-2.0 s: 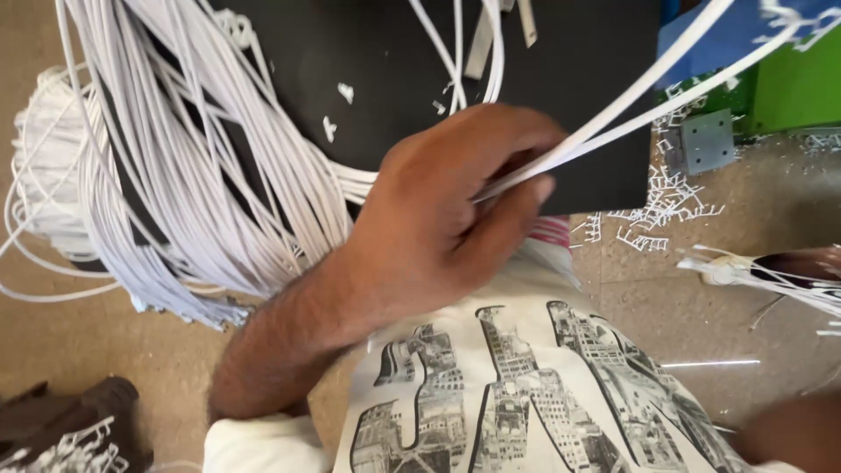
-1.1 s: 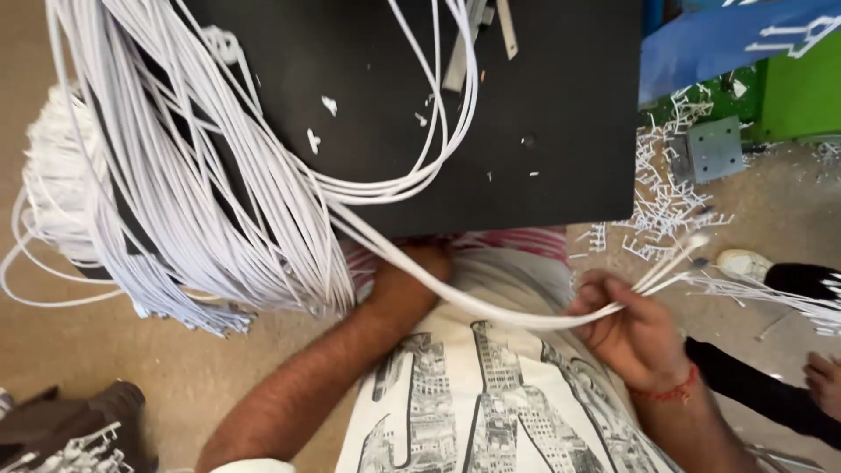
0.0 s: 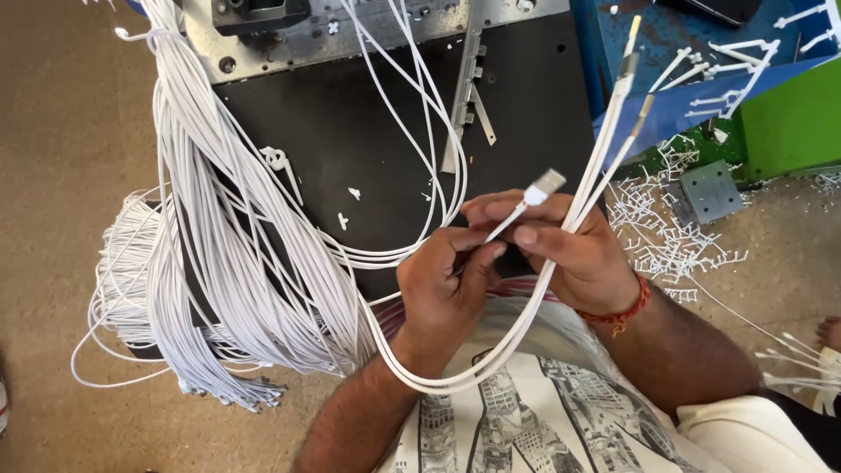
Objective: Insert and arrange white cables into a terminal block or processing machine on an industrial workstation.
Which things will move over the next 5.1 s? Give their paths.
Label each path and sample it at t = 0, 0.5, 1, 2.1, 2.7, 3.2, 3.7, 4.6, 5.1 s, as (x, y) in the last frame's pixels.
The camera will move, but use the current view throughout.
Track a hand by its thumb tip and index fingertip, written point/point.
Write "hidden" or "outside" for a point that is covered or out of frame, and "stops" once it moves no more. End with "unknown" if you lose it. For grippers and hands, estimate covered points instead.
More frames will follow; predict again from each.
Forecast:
bunch of four white USB cables: (493, 361) (600, 288) (535, 319) (526, 321) (516, 320) (521, 326) (516, 329) (511, 343) (534, 343)
left hand: (496, 245)/(484, 244) (477, 411)/(495, 385) (515, 194)/(505, 197) (496, 230)/(488, 200) (479, 223)/(477, 205) (441, 233)/(441, 199) (479, 255)/(479, 251) (475, 164)/(504, 130) (508, 184)/(527, 153)
right hand: (525, 228)/(496, 215) (725, 142)/(717, 122) (540, 196)/(531, 198) (529, 219)/(519, 216) (508, 221)/(500, 217) (518, 212)/(508, 209) (509, 259)/(497, 251) (489, 283)/(481, 289) (509, 251)/(495, 256)

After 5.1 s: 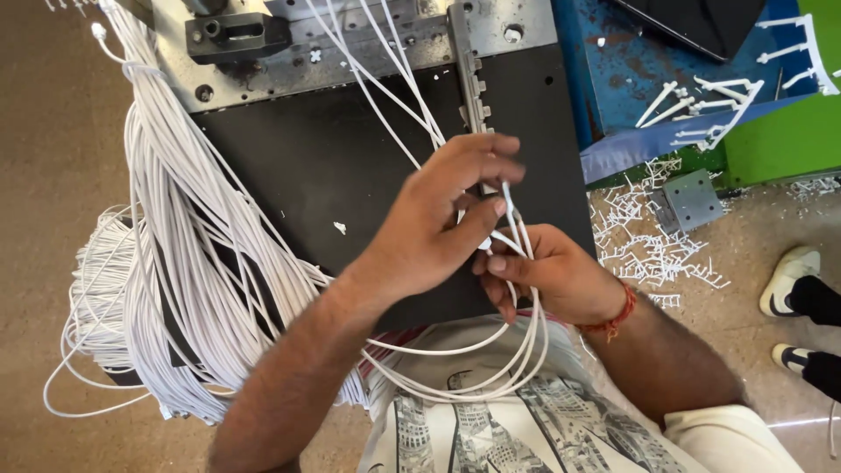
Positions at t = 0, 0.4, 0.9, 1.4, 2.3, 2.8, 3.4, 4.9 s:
bunch of four white USB cables: (519, 368) (520, 337) (517, 343) (501, 334) (497, 326) (501, 325) (514, 327) (507, 313)
toothed metal jig bar: (470, 85) (470, 85) (436, 106) (422, 123) (421, 126) (422, 125) (428, 121) (448, 127)
thin flat metal strip: hidden hidden (484, 137) (484, 137) (484, 137) (484, 137) (484, 137) (490, 119)
left hand: (496, 205)/(516, 173) (542, 166)/(508, 101) (402, 174)/(394, 156) (438, 198)/(423, 188) (439, 206)/(421, 196) (433, 207)/(415, 196) (434, 209)/(419, 193) (436, 212)/(432, 175)
right hand: (496, 267)/(480, 272) (616, 183)/(591, 173) (499, 206)/(498, 188) (488, 187)/(483, 193) (475, 175)/(478, 164) (499, 168)/(491, 171) (492, 161)/(486, 159) (516, 147)/(508, 126)

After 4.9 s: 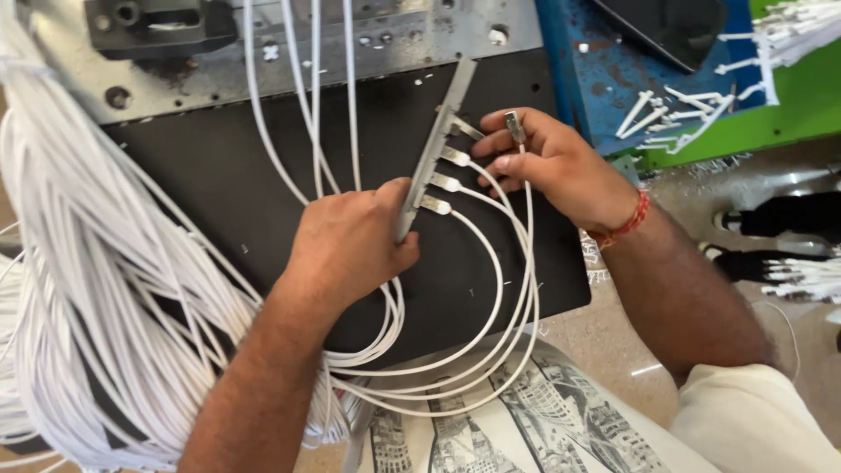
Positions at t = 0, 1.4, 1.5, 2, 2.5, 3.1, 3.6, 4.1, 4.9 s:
bunch of four white USB cables: (506, 348) (511, 348) (514, 347) (515, 343) (502, 337) (489, 331) stops
toothed metal jig bar: (436, 147) (427, 150) (430, 149) (432, 149) (432, 163) (324, 267) stops
thin flat metal strip: (467, 127) (466, 87) stops
left hand: (411, 238)/(402, 193) (406, 242)/(393, 196) (407, 241)/(394, 198) (409, 242)/(398, 188) (437, 229)/(415, 166) (310, 147)/(181, 70) (304, 154)/(219, 76) (303, 152)/(215, 83) (305, 138)/(256, 83)
right hand: (496, 159)/(482, 132) (480, 138)/(471, 123) (485, 133)/(471, 127) (481, 134)/(466, 130) (462, 93)/(461, 77) outside (593, 49)/(526, 80) outside (482, 53)/(452, 36)

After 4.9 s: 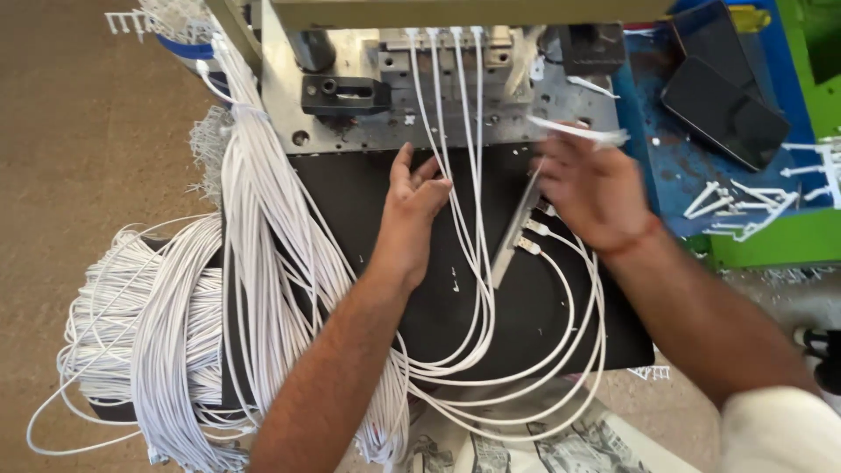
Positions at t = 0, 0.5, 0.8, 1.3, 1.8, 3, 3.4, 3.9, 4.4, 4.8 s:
bunch of four white USB cables: (565, 368) (565, 368) (565, 368) (565, 368) (565, 368) (565, 368) (543, 373) (508, 306) (486, 284) (483, 271)
bunch of four white USB cables: (470, 250) (470, 239) (469, 236) (472, 243) (481, 237) outside hidden hidden hidden hidden
toothed metal jig bar: (520, 221) (520, 221) (520, 221) (520, 221) (520, 221) (520, 221) (515, 239) (436, 65) hidden hidden
toothed metal jig bar: hidden hidden hidden hidden hidden (426, 163) (433, 129) stops
white plastic sprue stick: hidden (430, 153) (392, 181) stops
left hand: (443, 183)/(407, 146) (456, 184)/(463, 165) (456, 184)/(464, 168) (463, 192)/(457, 167) (472, 195)/(469, 173) outside (378, 432)/(383, 406) (496, 181)/(506, 182) (460, 105)/(473, 120) (440, 109)/(408, 65)
right hand: (578, 141)/(556, 128) (492, 35)/(491, 10) (487, 4)/outside (490, 14)/(497, 0) (476, 30)/(480, 6) (469, 160)/(462, 120) (511, 229)/(500, 203) (434, 63)/(451, 56) (449, 35)/(446, 19) (456, 57)/(457, 24)

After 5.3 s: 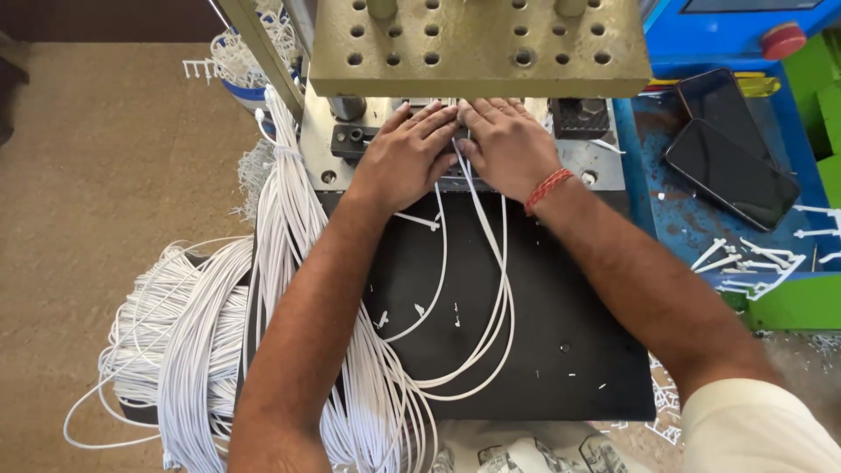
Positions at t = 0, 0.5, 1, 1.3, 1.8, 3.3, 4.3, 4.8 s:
left hand: (456, 157)/(458, 118) (449, 136)/(448, 97) (440, 130)/(449, 89) (414, 113)/(413, 92) (437, 132)/(447, 93) (307, 406)/(291, 379) (272, 405)/(242, 406) (247, 444)/(192, 443)
right hand: (460, 142)/(462, 101) (462, 134)/(464, 104) (488, 138)/(495, 105) (485, 125)/(490, 107) (443, 150)/(462, 94) (601, 402)/(598, 389) (611, 347)/(607, 339) (658, 322)/(650, 314)

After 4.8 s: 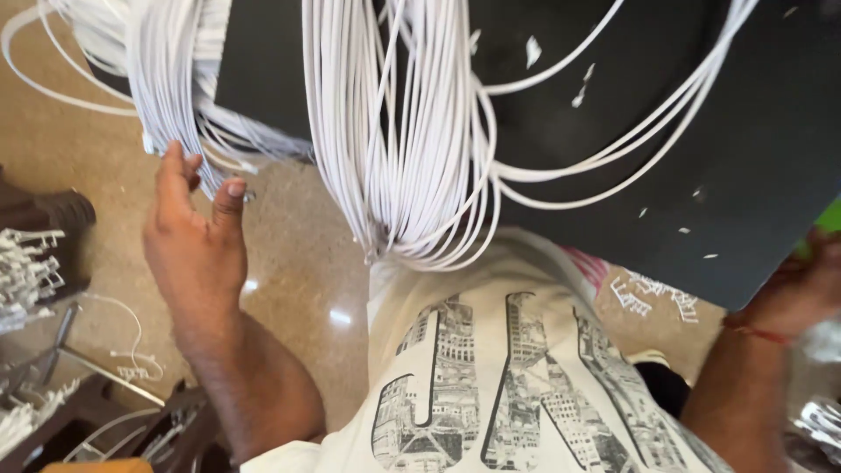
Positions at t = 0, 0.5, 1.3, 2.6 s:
left hand: (248, 178)/(174, 147) (412, 281)/(375, 215) (329, 8)/outside (332, 11)/outside
right hand: (801, 251)/(794, 238) (831, 235)/(840, 217) (787, 305)/(795, 290) (812, 298)/(810, 284)

